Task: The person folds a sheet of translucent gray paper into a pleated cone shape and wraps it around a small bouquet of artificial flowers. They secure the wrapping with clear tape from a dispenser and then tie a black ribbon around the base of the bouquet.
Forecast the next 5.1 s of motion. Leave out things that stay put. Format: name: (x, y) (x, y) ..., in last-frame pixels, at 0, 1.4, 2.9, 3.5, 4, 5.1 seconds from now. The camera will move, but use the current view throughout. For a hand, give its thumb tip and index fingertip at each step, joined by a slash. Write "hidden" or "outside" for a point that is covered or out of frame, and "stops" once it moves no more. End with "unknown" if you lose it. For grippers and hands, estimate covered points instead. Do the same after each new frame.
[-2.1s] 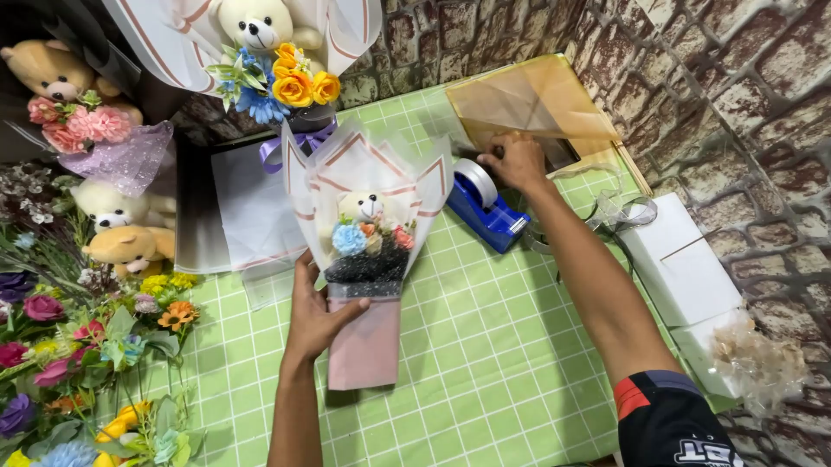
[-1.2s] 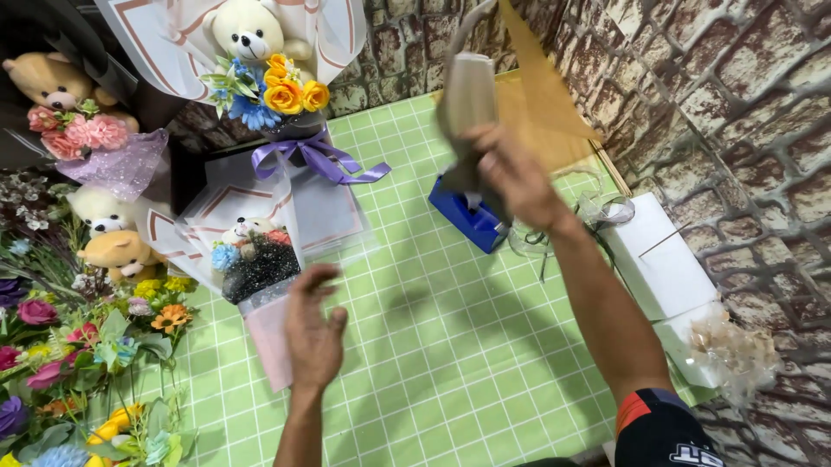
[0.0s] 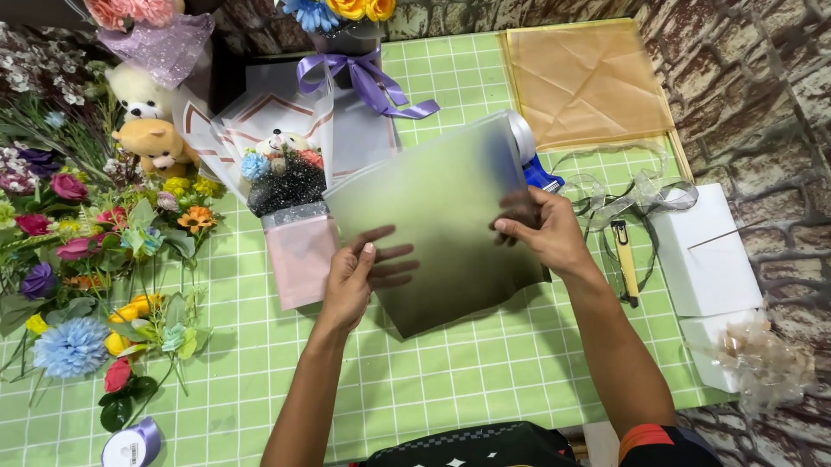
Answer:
translucent gray gradient wrapping sheet: (435, 223) (426, 211) (454, 239) (454, 219) (432, 235) (423, 230)
left hand: (372, 245)/(391, 226) (379, 255)/(380, 252) (433, 237)/(439, 233) (422, 233)/(435, 253) (414, 312)/(417, 300) (408, 273)/(405, 268)
right hand: (495, 227)/(500, 205) (525, 179)/(521, 163) (475, 237)/(490, 218) (507, 210)/(499, 249) (488, 298)/(472, 280) (481, 257)/(482, 244)

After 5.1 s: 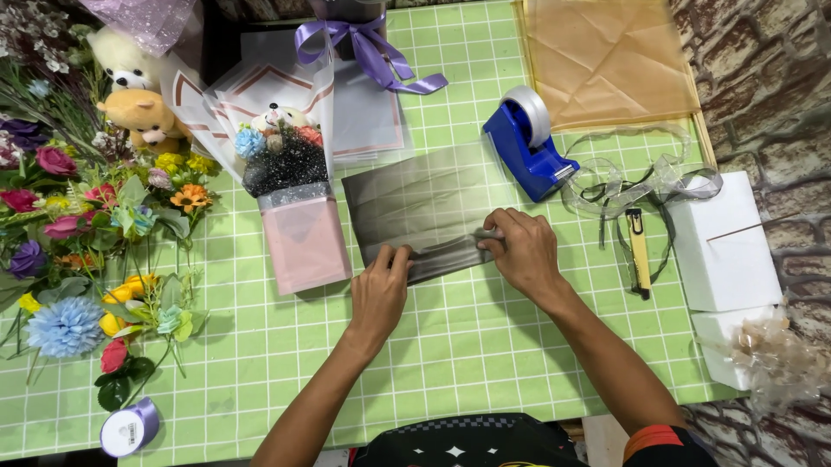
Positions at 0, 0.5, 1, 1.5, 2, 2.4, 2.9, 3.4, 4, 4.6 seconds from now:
translucent gray gradient wrapping sheet: (426, 215) (432, 211) (432, 210) (474, 332) (461, 280) (458, 284) (460, 284) (464, 286) (444, 211) (443, 232)
left hand: (409, 261)/(407, 255) (432, 286)/(423, 262) (414, 265)/(416, 258) (418, 282)/(428, 288) (406, 238)/(409, 241) (413, 255)/(416, 253) (414, 263)/(420, 260) (422, 272)/(416, 248) (405, 238)/(407, 256) (397, 276)/(404, 273)
right hand: (486, 245)/(488, 231) (475, 265)/(460, 250) (470, 248)/(456, 240) (490, 277)/(486, 285) (487, 229)/(474, 220) (475, 233)/(474, 235) (489, 238)/(481, 233) (479, 248)/(483, 237) (482, 219)/(488, 234) (495, 249)/(487, 253)

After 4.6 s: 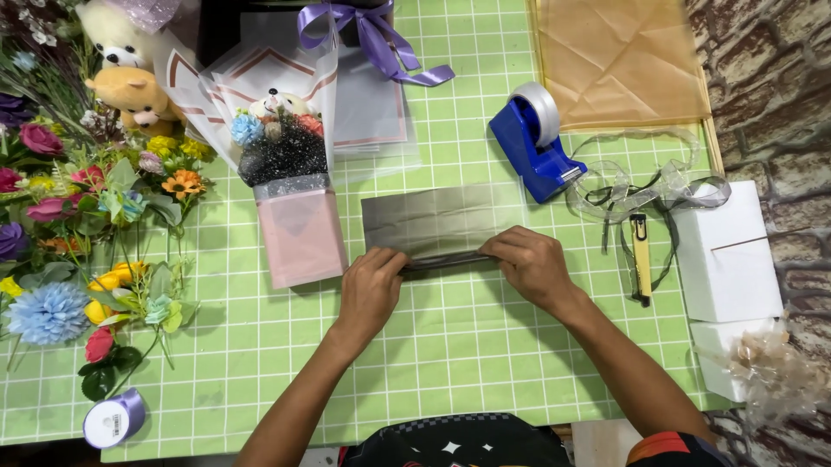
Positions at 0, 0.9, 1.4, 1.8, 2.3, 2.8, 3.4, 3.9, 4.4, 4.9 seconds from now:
translucent gray gradient wrapping sheet: (444, 231) (447, 227) (448, 225) (447, 223) (446, 224) (446, 221) (458, 279) (461, 244) (463, 265) (467, 250)
left hand: (395, 274)/(403, 271) (400, 250)/(393, 229) (419, 266)/(424, 254) (434, 279)/(420, 253) (421, 262)/(425, 252) (421, 255)/(424, 246) (420, 272)/(425, 266) (419, 241)/(425, 231) (422, 242)/(439, 238) (414, 236)/(422, 232)
right hand: (497, 250)/(488, 254) (497, 242)/(504, 225) (477, 260)/(460, 243) (463, 278)/(473, 233) (468, 264)/(466, 235) (487, 246)/(471, 234) (498, 278)/(497, 274) (498, 245)/(488, 234) (501, 251)/(486, 248) (497, 246)/(483, 233)

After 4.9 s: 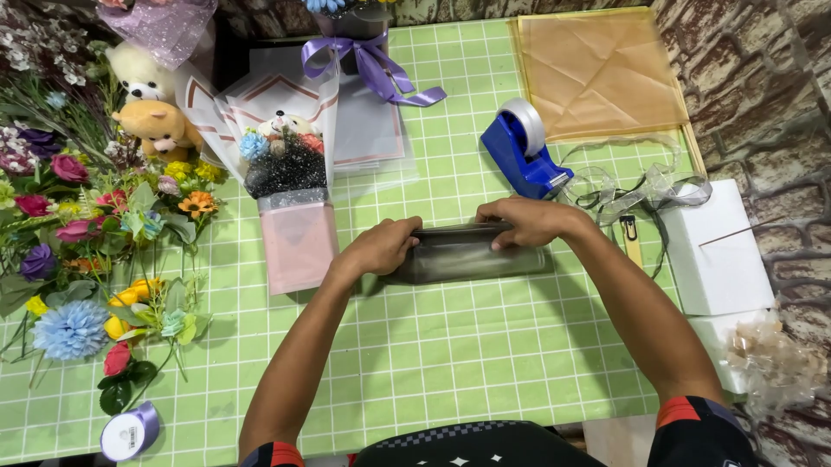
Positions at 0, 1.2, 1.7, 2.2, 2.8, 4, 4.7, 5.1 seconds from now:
translucent gray gradient wrapping sheet: (465, 253) (459, 249) (462, 250) (450, 193) (414, 160) (396, 181) (401, 185) (409, 197)
left hand: (414, 242)/(421, 239) (418, 259)/(423, 255) (438, 256)/(425, 257) (423, 224)/(418, 222) (395, 171)/(398, 163) (413, 170)/(427, 190) (410, 189)/(411, 203) (386, 191)/(406, 209)
right hand: (493, 247)/(479, 236) (504, 244)/(494, 239) (496, 261)/(492, 244) (468, 256)/(486, 263) (424, 170)/(423, 175) (415, 187)/(415, 207) (415, 202)/(410, 205) (406, 206)/(400, 201)

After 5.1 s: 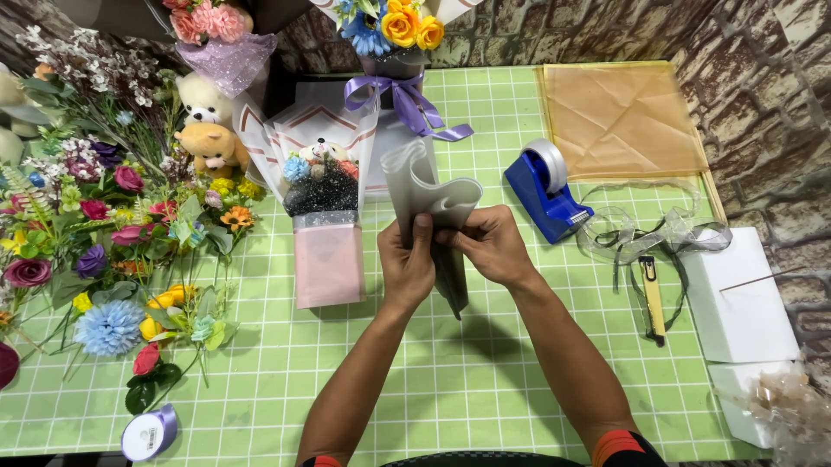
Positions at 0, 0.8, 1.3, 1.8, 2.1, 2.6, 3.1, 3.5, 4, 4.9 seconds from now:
translucent gray gradient wrapping sheet: (438, 224) (443, 229) (451, 219) (445, 190) (422, 183) (443, 209) (449, 203) (446, 207) (448, 210) (453, 230)
left hand: (417, 217)/(434, 236) (452, 216)/(467, 238) (454, 226)/(441, 213) (459, 217)/(457, 218) (431, 208)/(434, 207) (448, 218)/(441, 220) (443, 214)/(439, 210) (442, 212)/(439, 219) (430, 203)/(450, 211) (444, 214)/(453, 215)
right hand: (435, 232)/(430, 228) (443, 242)/(442, 237) (445, 236)/(449, 230) (454, 210)/(459, 216) (428, 241)/(435, 221) (447, 224)/(447, 226) (462, 213)/(455, 208) (453, 213)/(462, 213) (460, 209)/(460, 209) (452, 220)/(447, 219)

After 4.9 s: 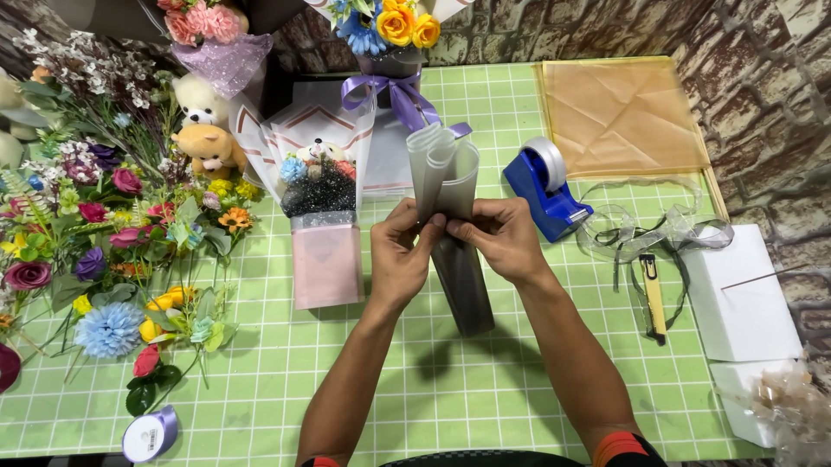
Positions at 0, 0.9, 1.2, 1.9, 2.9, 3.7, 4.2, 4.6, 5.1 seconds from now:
small teddy bear bouquet with pink base: (321, 196) (321, 196) (321, 196) (321, 196) (364, 204) (359, 206) stops
translucent gray gradient wrapping sheet: (451, 230) (456, 235) (453, 234) (421, 236) (390, 267) stops
left hand: (441, 214)/(450, 215) (449, 221)/(444, 221) (446, 221)/(438, 224) (297, 237)/(273, 223) (380, 263)/(364, 251) (382, 257)/(364, 257) (377, 254)/(354, 235) (373, 253)/(365, 242) (368, 248)/(365, 247)
right hand: (449, 220)/(445, 219) (450, 226)/(447, 212) (453, 230)/(448, 214) (407, 229)/(406, 213) (394, 253)/(396, 251) (385, 247)/(410, 234) (385, 273)/(382, 244) stops

